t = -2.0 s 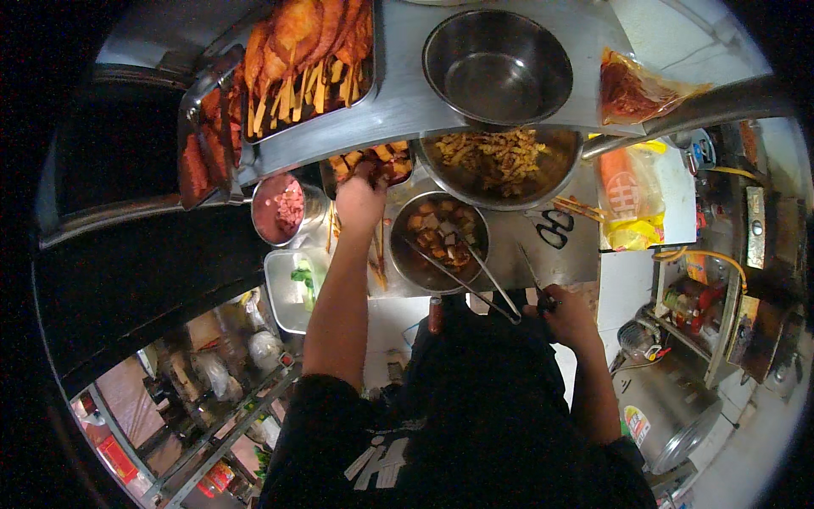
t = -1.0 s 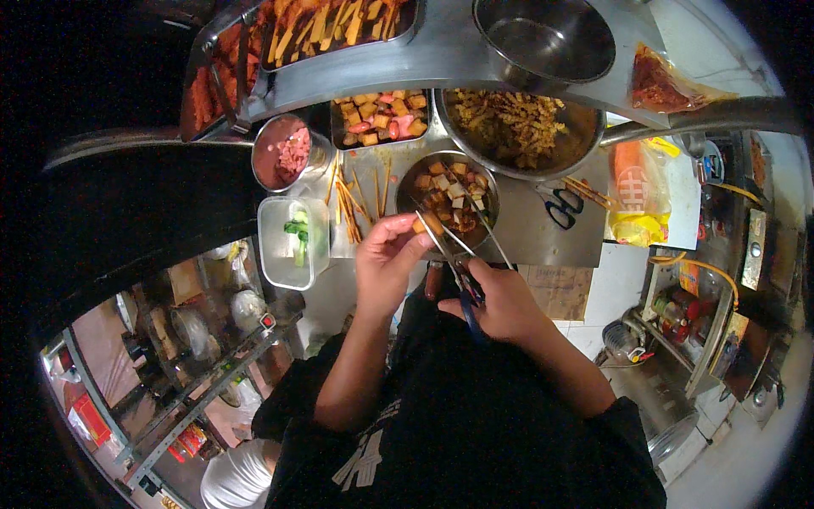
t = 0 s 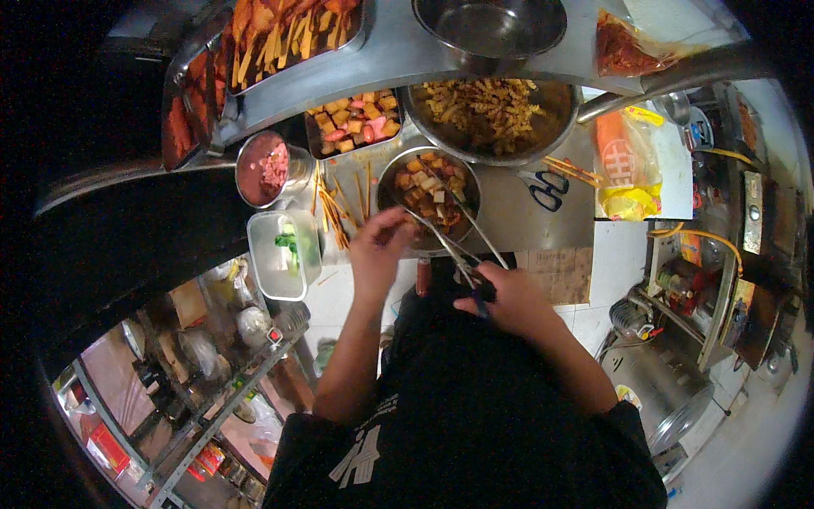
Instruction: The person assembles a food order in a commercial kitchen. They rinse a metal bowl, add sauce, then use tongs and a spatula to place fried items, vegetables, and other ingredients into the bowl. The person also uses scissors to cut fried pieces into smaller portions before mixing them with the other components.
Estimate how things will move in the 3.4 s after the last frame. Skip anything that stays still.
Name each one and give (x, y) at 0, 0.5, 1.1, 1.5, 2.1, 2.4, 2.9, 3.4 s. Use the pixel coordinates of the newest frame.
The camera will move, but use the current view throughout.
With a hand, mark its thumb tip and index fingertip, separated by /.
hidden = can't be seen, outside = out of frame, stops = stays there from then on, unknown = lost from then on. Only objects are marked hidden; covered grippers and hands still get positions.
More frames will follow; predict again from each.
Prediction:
blue-handled scissors: (469, 277) (536, 182) (528, 190) stops
metal tongs: (468, 237) (468, 237) (456, 218) (469, 198) (475, 232) (477, 207) (471, 187) (480, 193)
left hand: (404, 223)/(400, 209) (364, 209)/(375, 223) (436, 252)/(439, 255) (432, 250)/(433, 251) (434, 249)/(434, 246) stops
right hand: (461, 306)/(481, 279) (521, 222)/(534, 192) (501, 237)/(497, 191) (518, 218)/(504, 173) (516, 234)/(501, 192) (519, 216)/(520, 197) (529, 212)/(510, 171) (526, 220)/(512, 181)

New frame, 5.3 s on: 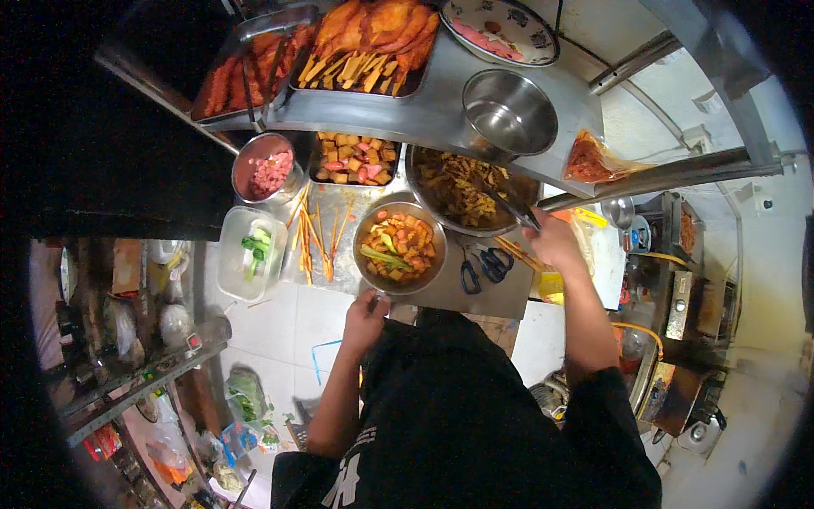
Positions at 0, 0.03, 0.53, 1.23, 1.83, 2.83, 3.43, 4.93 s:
metal tongs: (505, 204) (505, 204) (501, 228) (526, 207) (427, 254) (425, 253) (437, 277) (441, 271)
right hand: (531, 233)/(537, 216) (529, 232)/(536, 214) (535, 267)/(528, 245) (539, 234)/(540, 213) (464, 286)/(465, 256) (463, 283)/(458, 246) (470, 300)/(468, 264) (471, 286)/(457, 251)

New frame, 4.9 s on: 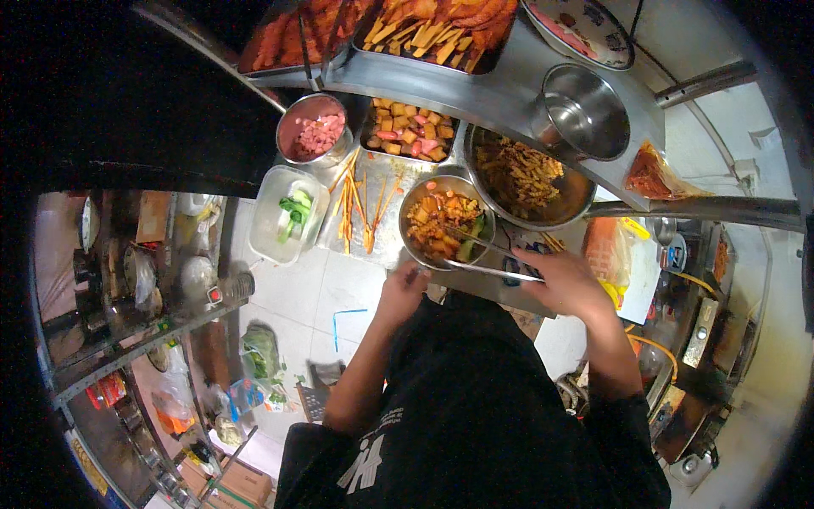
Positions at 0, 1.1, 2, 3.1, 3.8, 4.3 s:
left hand: (427, 272)/(424, 274) (431, 278)/(429, 281) (434, 279)/(431, 282) (404, 474)/(406, 470) outside outside
right hand: (515, 279)/(507, 241) (521, 279)/(512, 244) (527, 280)/(522, 245) (447, 392)/(450, 378) (243, 489)/(247, 483) (295, 474)/(292, 470)

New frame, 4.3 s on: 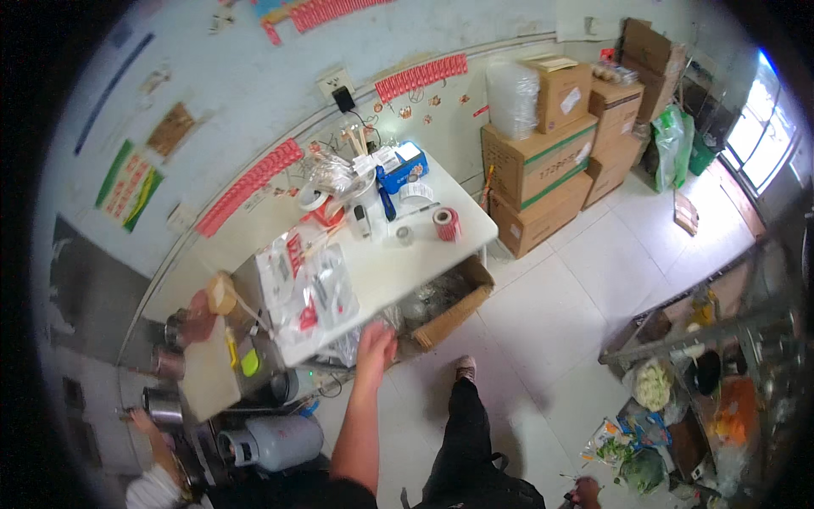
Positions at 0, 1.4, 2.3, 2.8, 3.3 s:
white paper order receipt: (416, 192) outside hidden hidden hidden
right hand: (569, 487)/(573, 482) outside unknown

